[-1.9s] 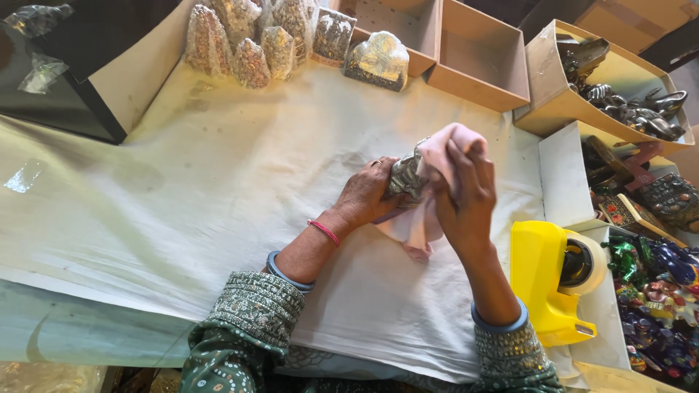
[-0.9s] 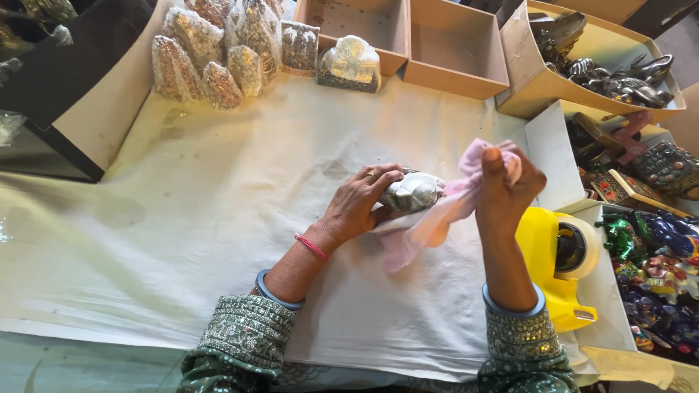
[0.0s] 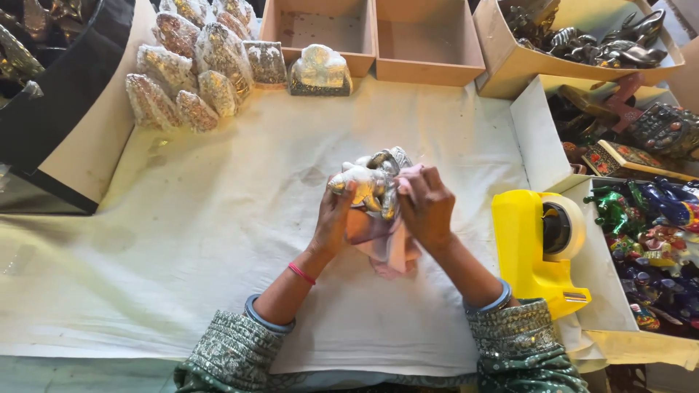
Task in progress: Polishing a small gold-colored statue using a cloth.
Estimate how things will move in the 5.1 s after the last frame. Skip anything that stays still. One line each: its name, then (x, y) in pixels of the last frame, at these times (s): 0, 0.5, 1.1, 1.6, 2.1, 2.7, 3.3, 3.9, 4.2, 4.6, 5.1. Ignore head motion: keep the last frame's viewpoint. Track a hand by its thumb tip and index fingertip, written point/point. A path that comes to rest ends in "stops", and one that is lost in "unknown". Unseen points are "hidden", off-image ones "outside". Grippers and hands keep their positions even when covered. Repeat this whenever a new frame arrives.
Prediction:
small gold-colored statue: (374, 186) (380, 184) (376, 192) (384, 195) (377, 187) (381, 191) (384, 192) (387, 191) (389, 198) stops
pink cloth: (391, 234) (378, 230) (393, 234) (394, 234) (389, 238) (401, 235) (400, 243) (399, 240) (419, 228) (411, 244) (418, 242)
left hand: (353, 185)/(357, 174) (355, 191)/(363, 173) (360, 195)/(366, 174) (375, 206)/(375, 181) (357, 191)/(365, 176) (365, 193)/(366, 178) (368, 194)/(365, 180) (373, 201)/(368, 183) (376, 209)/(371, 186) stops
right hand: (400, 182)/(401, 177) (376, 205)/(362, 177) (404, 174)/(397, 164) (397, 189)/(386, 176) (402, 201)/(395, 192) (413, 181)/(402, 171) (422, 199)/(417, 190) (414, 229)/(407, 226) (454, 186)/(446, 179) (423, 178)/(424, 157) (439, 191)/(450, 179)

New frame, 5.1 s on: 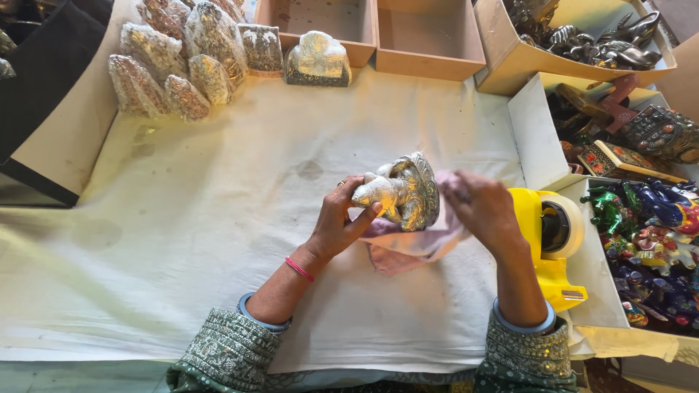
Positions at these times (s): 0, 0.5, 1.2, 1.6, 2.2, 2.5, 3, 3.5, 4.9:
small gold-colored statue: (399, 194) (388, 203) (388, 188) (388, 179) (388, 185) (391, 185) (394, 192) (393, 195) (362, 175)
pink cloth: (418, 238) (398, 233) (404, 238) (394, 235) (408, 239) (399, 239) (408, 243) (405, 239) (400, 243)
left hand: (379, 204)/(375, 181) (390, 218)/(384, 187) (378, 195)/(368, 176) (377, 192)/(368, 177) (375, 188)/(369, 177) (372, 188)/(368, 177) (376, 196)/(370, 177) (379, 203)/(373, 180) (358, 152)/(355, 135)
right hand: (442, 188)/(454, 176) (399, 188)/(385, 176) (424, 193)/(414, 177) (410, 222)/(385, 199) (434, 206)/(413, 176) (424, 227)/(418, 197) (426, 211)/(424, 183) (399, 150)/(395, 155) (397, 177)/(390, 168)

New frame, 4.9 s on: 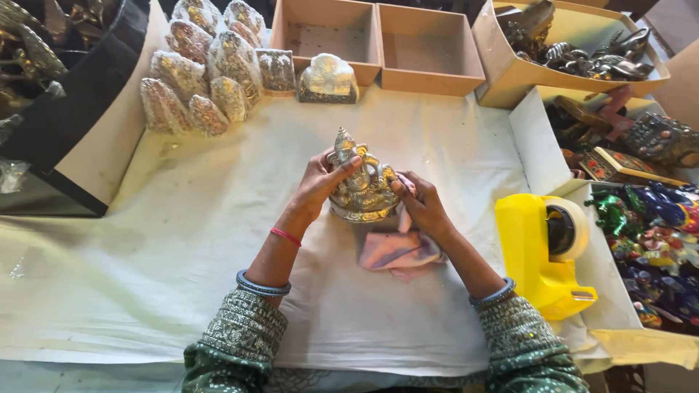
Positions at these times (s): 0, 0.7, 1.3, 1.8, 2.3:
small gold-colored statue: (362, 183) (362, 180) (360, 161) (353, 164) (361, 168)
pink cloth: (401, 247) (390, 254) (380, 241) (395, 241) (390, 255)
left hand: (357, 161)/(354, 146) (349, 159)/(352, 158) (356, 153)/(344, 148) (341, 150)/(333, 135) (366, 170)/(356, 147)
right hand: (394, 184)/(388, 176) (395, 190)/(402, 168) (379, 225)/(365, 202) (356, 231)/(340, 214) (375, 218)/(369, 201)

